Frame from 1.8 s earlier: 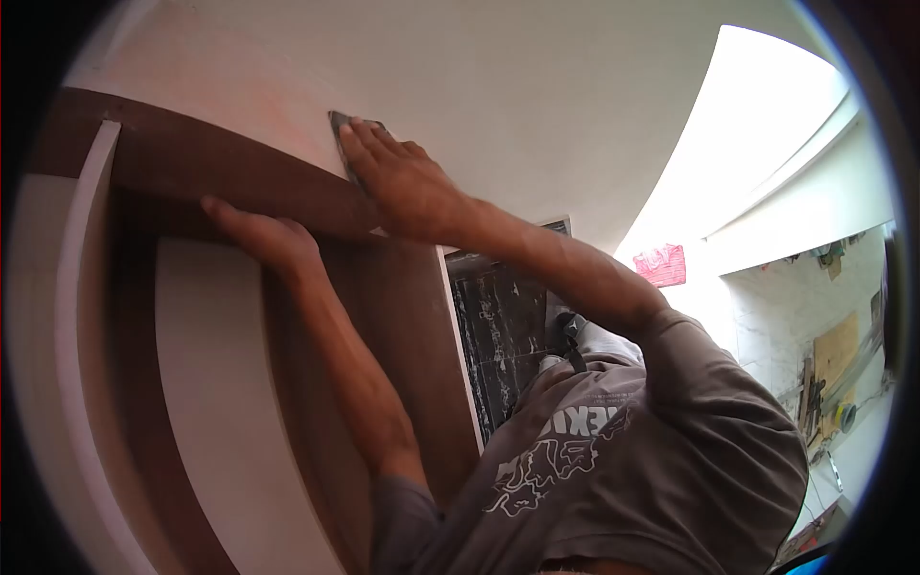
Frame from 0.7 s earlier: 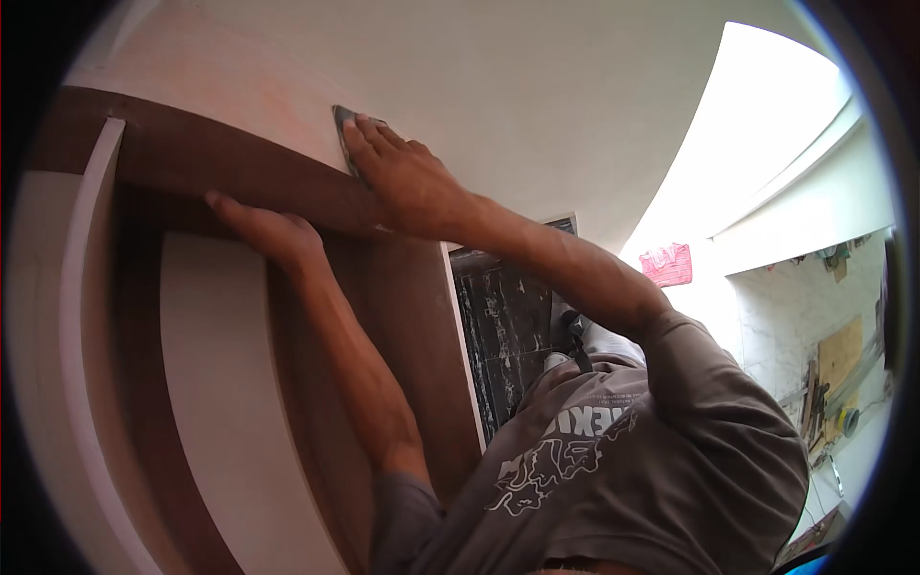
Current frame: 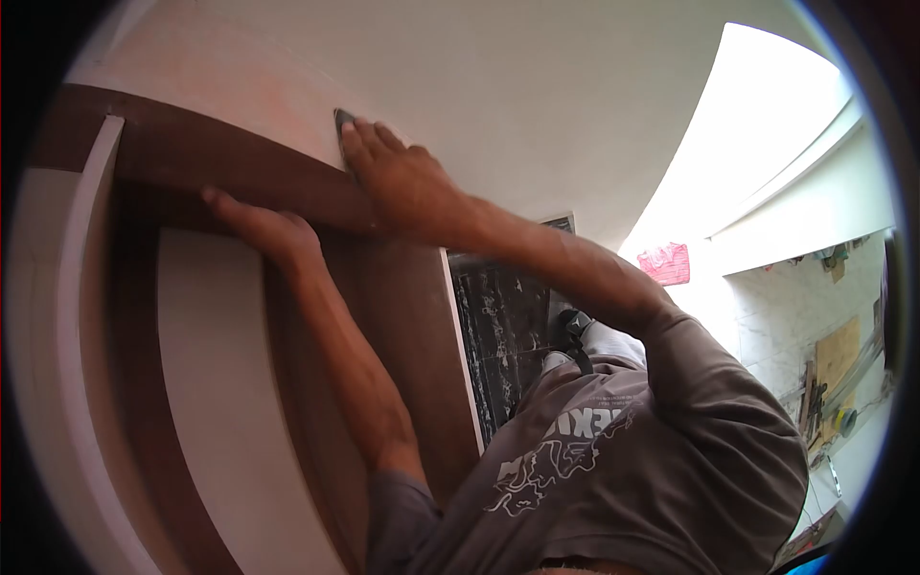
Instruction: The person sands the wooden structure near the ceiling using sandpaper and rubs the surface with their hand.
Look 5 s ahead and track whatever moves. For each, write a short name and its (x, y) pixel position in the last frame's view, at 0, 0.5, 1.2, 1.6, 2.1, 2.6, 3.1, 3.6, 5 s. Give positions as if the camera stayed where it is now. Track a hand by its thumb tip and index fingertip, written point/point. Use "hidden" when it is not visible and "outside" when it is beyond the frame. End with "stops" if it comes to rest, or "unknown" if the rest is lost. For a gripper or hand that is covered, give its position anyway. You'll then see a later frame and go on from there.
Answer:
dark folded sandpaper: (351, 139) (386, 159) (438, 217) (440, 219) (443, 223) (425, 164) (366, 151) (346, 153) (348, 124)
left hand: (207, 194)/(215, 171) (239, 189)/(215, 185) (366, 186)/(350, 148) (368, 175)/(345, 142) (367, 171)/(343, 141) (357, 164)/(337, 137) (339, 180)/(327, 145) (202, 192)/(216, 156) (205, 200)/(219, 163)
right hand: (369, 190)/(349, 131) (405, 204)/(384, 146) (478, 259)/(448, 205) (479, 258)/(449, 207) (473, 248)/(441, 202) (447, 197)/(419, 136) (385, 192)/(362, 126) (368, 179)/(335, 120) (355, 184)/(343, 114)

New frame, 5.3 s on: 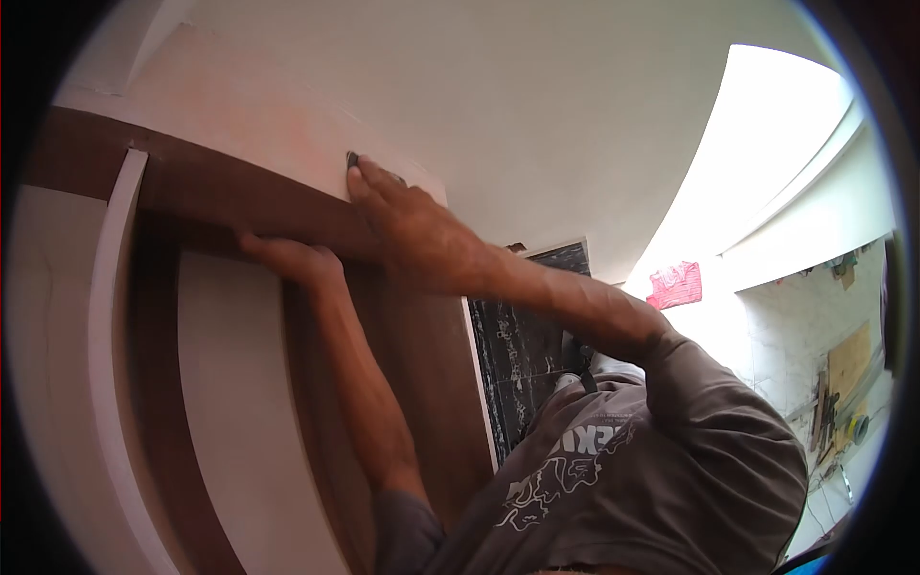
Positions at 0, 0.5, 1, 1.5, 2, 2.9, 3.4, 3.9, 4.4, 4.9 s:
dark folded sandpaper: (362, 178) (366, 168) (372, 169) (360, 191) (373, 175) (346, 181) (351, 190) (354, 188) (355, 192) (337, 180)
right hand: (380, 235)/(357, 171) (380, 220)/(369, 153) (379, 217)/(367, 156) (375, 236)/(354, 175) (368, 226)/(367, 162) (356, 230)/(349, 163) (365, 240)/(354, 171) (365, 235)/(355, 168) (364, 242)/(351, 180) (339, 245)/(327, 171)

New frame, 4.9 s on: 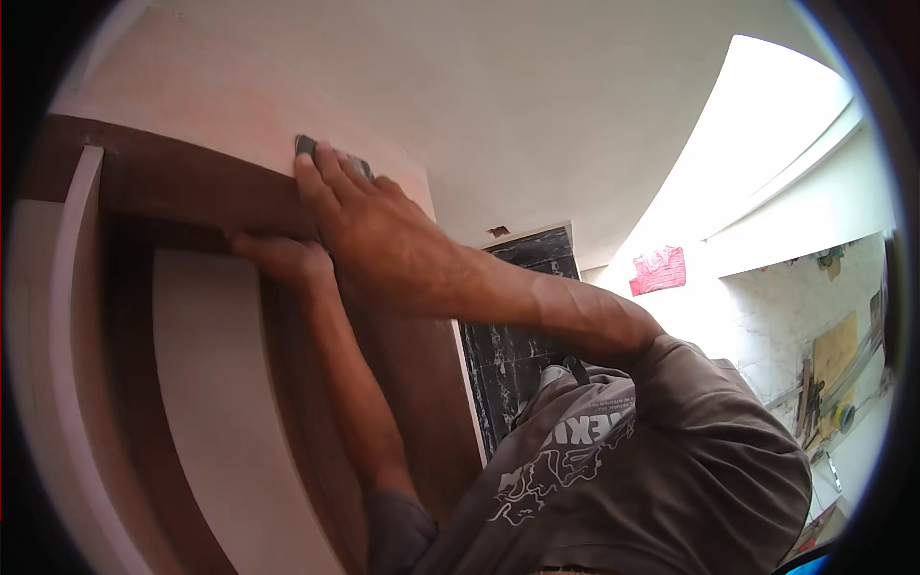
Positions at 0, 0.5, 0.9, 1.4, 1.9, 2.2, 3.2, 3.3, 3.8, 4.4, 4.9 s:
dark folded sandpaper: (325, 167) (344, 170) (369, 172) (356, 185) (415, 216) (428, 232) (444, 240) (448, 237) (445, 226) (453, 217) (452, 214)
left hand: (225, 228)/(238, 191) (224, 226)/(236, 187) (235, 238)/(242, 197) (231, 236)/(241, 200) (260, 268)/(215, 258) (346, 204)/(315, 161) (374, 211)/(343, 170) (372, 215)/(341, 173) (363, 211)/(331, 171) (350, 193)/(329, 157) (350, 195)/(330, 164)
right hand: (327, 237)/(313, 156) (349, 241)/(337, 165) (385, 219)/(357, 152) (381, 248)/(344, 181) (457, 262)/(417, 207) (460, 277)/(429, 225) (474, 266)/(436, 213) (476, 260)/(438, 208) (471, 247)/(436, 199) (475, 247)/(445, 191) (474, 244)/(442, 187)

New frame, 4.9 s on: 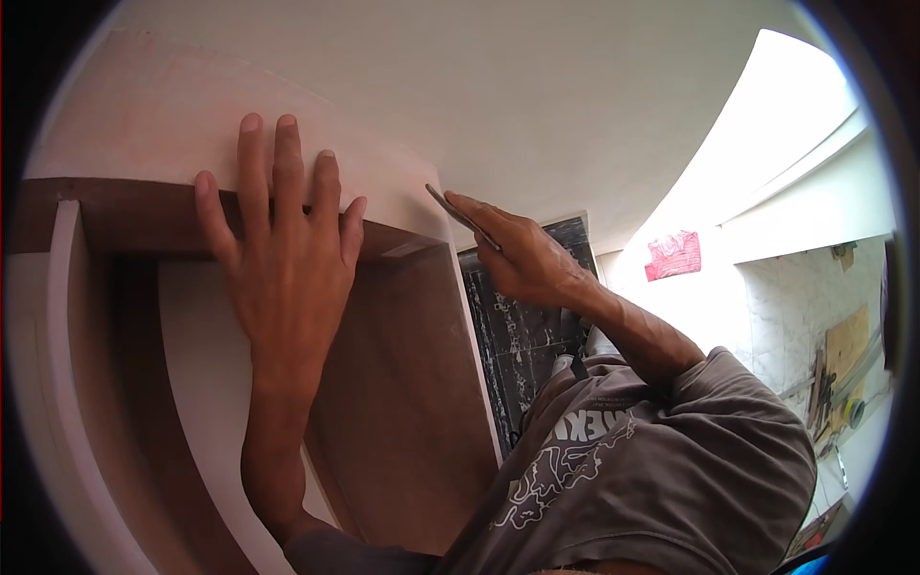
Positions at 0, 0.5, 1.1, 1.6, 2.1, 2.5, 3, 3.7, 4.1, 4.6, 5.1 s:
dark folded sandpaper: (463, 217) (467, 216) (471, 218) (484, 215) (398, 209) (399, 196) (394, 211) (397, 201) (391, 214) (405, 199) (410, 194)
left hand: (351, 205)/(327, 173) (373, 233)/(348, 202) (412, 243)/(385, 201) (410, 256)/(391, 213) (295, 257)/(268, 218) (209, 262)/(215, 224) (235, 239)/(238, 199) (243, 244)/(247, 204) (243, 244)/(249, 202) (245, 245)/(250, 204) (245, 247)/(253, 210)
right hand: (488, 247)/(451, 188) (490, 247)/(458, 186) (493, 237)/(460, 191) (507, 244)/(477, 189) (437, 267)/(409, 205) (408, 246)/(396, 184) (402, 255)/(394, 192) (411, 250)/(396, 193) (415, 257)/(392, 194) (421, 240)/(402, 186) (428, 230)/(413, 175)

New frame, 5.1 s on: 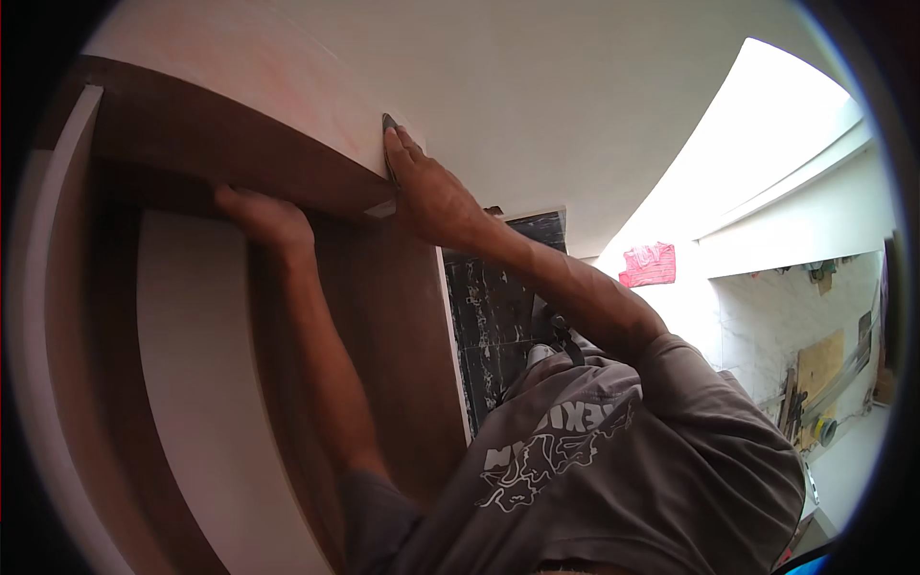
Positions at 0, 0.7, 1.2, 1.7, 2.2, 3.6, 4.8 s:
dark folded sandpaper: (392, 145) (456, 197) (430, 146) (365, 132) (333, 106) (320, 129) (339, 104)
left hand: (215, 182)/(229, 150) (400, 195)/(388, 162) (351, 140)/(338, 104) (308, 151)/(299, 115) (158, 169)/(167, 143) (164, 170)/(177, 134) (168, 168)/(177, 132)
right hand: (407, 184)/(398, 126) (462, 192)/(452, 203) (435, 161)/(424, 126) (379, 182)/(368, 104) (353, 151)/(328, 67) (353, 159)/(332, 85) (339, 157)/(353, 101)

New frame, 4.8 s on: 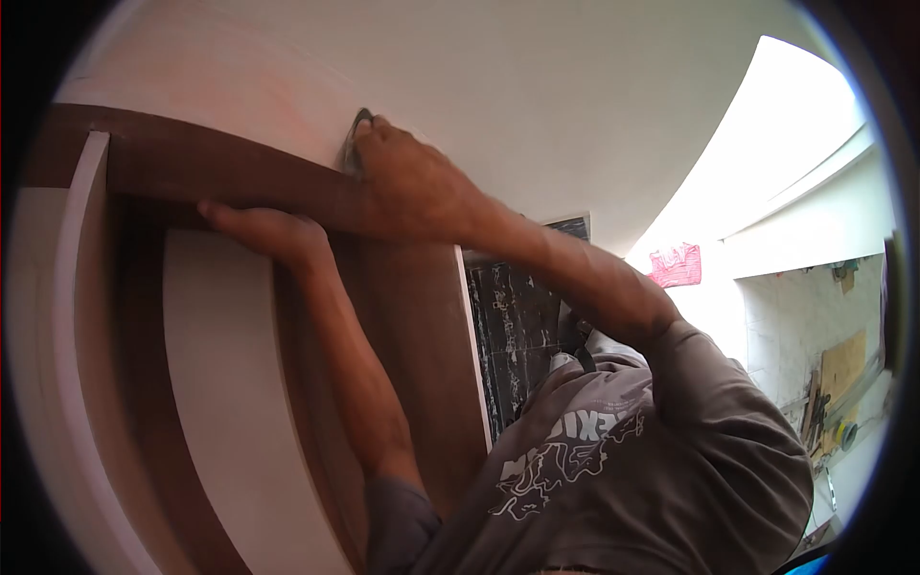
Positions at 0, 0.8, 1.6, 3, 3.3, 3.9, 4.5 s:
dark folded sandpaper: (358, 144) (344, 176) (360, 142) (358, 139) (365, 139) (347, 183) (466, 223)
left hand: (203, 207)/(207, 169) (203, 204)/(216, 170) (199, 210)/(203, 170) (200, 205)/(203, 168) (201, 205)/(204, 178) (207, 212)/(217, 177) (331, 187)/(242, 158)
right hand: (362, 195)/(372, 139) (357, 212)/(346, 142) (374, 185)/(374, 124) (371, 187)/(366, 113) (364, 179)/(372, 116) (371, 211)/(365, 145) (495, 262)/(466, 209)

